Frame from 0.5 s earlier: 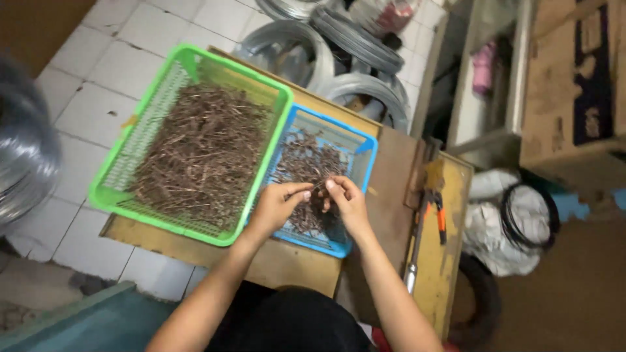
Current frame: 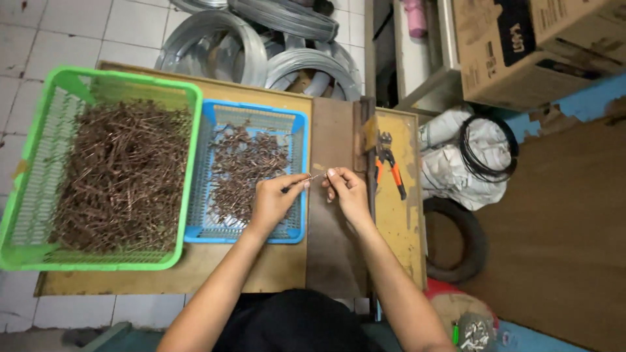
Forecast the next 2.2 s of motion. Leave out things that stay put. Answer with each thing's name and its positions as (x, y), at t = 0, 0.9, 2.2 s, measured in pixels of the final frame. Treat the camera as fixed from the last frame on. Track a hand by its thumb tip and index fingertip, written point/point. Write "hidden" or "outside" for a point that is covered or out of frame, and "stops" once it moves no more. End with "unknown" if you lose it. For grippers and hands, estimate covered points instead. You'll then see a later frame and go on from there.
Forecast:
short copper wire piece: (313, 177) (367, 156) (355, 142)
long metal lever handle of bench cutter: (372, 200) (379, 217) (398, 202)
left hand: (304, 187)/(308, 178) (355, 159)/(358, 156) (346, 144)/(348, 141)
right hand: (332, 172)/(329, 176) (377, 206)/(378, 206) (395, 208)/(399, 212)

